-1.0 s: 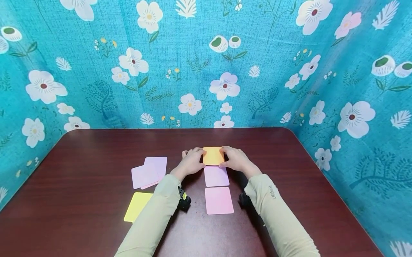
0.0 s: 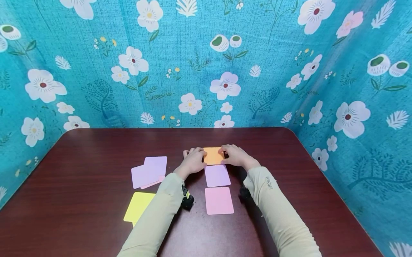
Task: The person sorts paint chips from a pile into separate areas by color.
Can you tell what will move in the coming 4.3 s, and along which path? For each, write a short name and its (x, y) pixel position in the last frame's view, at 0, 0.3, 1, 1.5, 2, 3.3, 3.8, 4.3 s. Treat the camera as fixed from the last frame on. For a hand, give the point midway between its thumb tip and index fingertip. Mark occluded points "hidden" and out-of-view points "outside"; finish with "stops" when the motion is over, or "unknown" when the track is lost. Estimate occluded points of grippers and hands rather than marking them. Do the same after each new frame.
yellow paint chip: (138, 206) (138, 206) (138, 206) (138, 206) (138, 206) (138, 206) (141, 218) (150, 216)
left hand: (210, 159) (210, 159) (199, 163) (185, 166) (177, 171) (151, 196) (147, 207) (154, 207)
right hand: (223, 158) (223, 158) (219, 159) (214, 164) (205, 172) (184, 190) (176, 198) (170, 206)

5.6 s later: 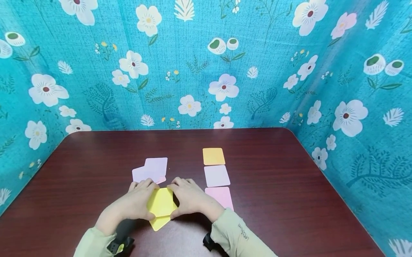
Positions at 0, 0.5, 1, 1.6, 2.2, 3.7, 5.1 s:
yellow paint chip: (162, 203) (168, 194) (178, 185) (186, 172) (189, 163) (190, 156) (190, 156)
left hand: (159, 205) (167, 196) (173, 187) (181, 174) (186, 166) (189, 160) (179, 168)
right hand: (172, 203) (180, 194) (189, 183) (197, 173) (200, 164) (199, 157) (195, 167)

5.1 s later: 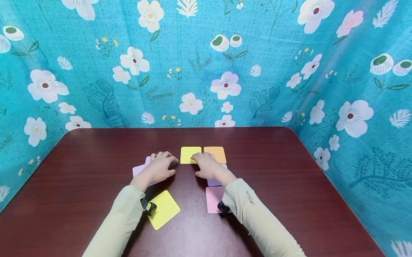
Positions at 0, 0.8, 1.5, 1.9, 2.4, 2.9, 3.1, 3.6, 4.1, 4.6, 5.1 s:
yellow paint chip: (163, 210) (163, 210) (163, 210) (164, 208) (166, 206) (167, 206) (167, 206) (171, 200) (177, 192) (182, 183) (186, 175)
left hand: (180, 167) (172, 179) (164, 199) (163, 212) (163, 211) (165, 210) (166, 210) (169, 205) (174, 196) (180, 186) (181, 178)
right hand: (196, 166) (190, 180) (181, 195) (176, 201) (175, 203) (177, 204) (178, 203) (182, 197) (186, 191) (192, 183) (195, 174)

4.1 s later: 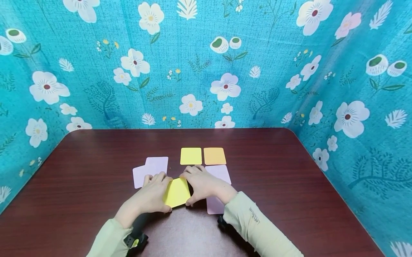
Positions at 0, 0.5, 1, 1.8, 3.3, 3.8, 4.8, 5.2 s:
yellow paint chip: (177, 193) (182, 184) (186, 176) (189, 164) (191, 155) stops
left hand: (174, 197) (179, 187) (181, 179) (185, 167) (188, 157) (188, 158) (175, 161) (165, 167)
right hand: (186, 191) (191, 183) (195, 175) (200, 166) (201, 157) (201, 158) (192, 162) (184, 167)

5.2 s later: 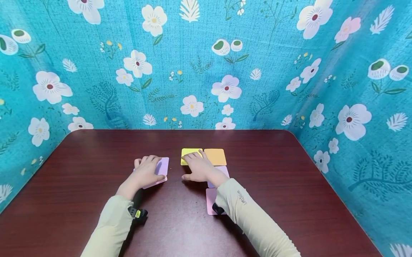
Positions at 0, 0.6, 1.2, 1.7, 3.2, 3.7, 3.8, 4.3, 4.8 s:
lavender paint chip: (143, 173) (143, 173) (152, 175) (153, 175) (175, 171) (188, 171) (190, 171) (198, 171) (203, 172)
left hand: (166, 168) (152, 174) (148, 177) (149, 177) (171, 173) (183, 175) (184, 175) (193, 176) (199, 176)
right hand: (185, 167) (175, 172) (166, 174) (165, 174) (186, 170) (197, 171) (198, 171) (207, 172) (213, 174)

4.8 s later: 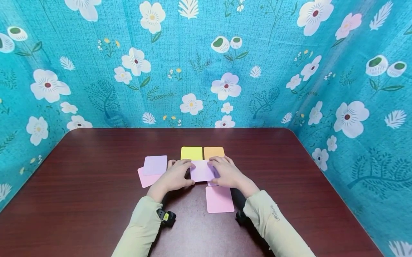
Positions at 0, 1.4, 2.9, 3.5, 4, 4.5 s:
lavender paint chip: (202, 171) (217, 172) stops
left hand: (198, 175) (213, 178) (189, 172) (168, 169) (156, 166) (156, 166)
right hand: (213, 172) (227, 176) (206, 169) (188, 167) (177, 166) (169, 165)

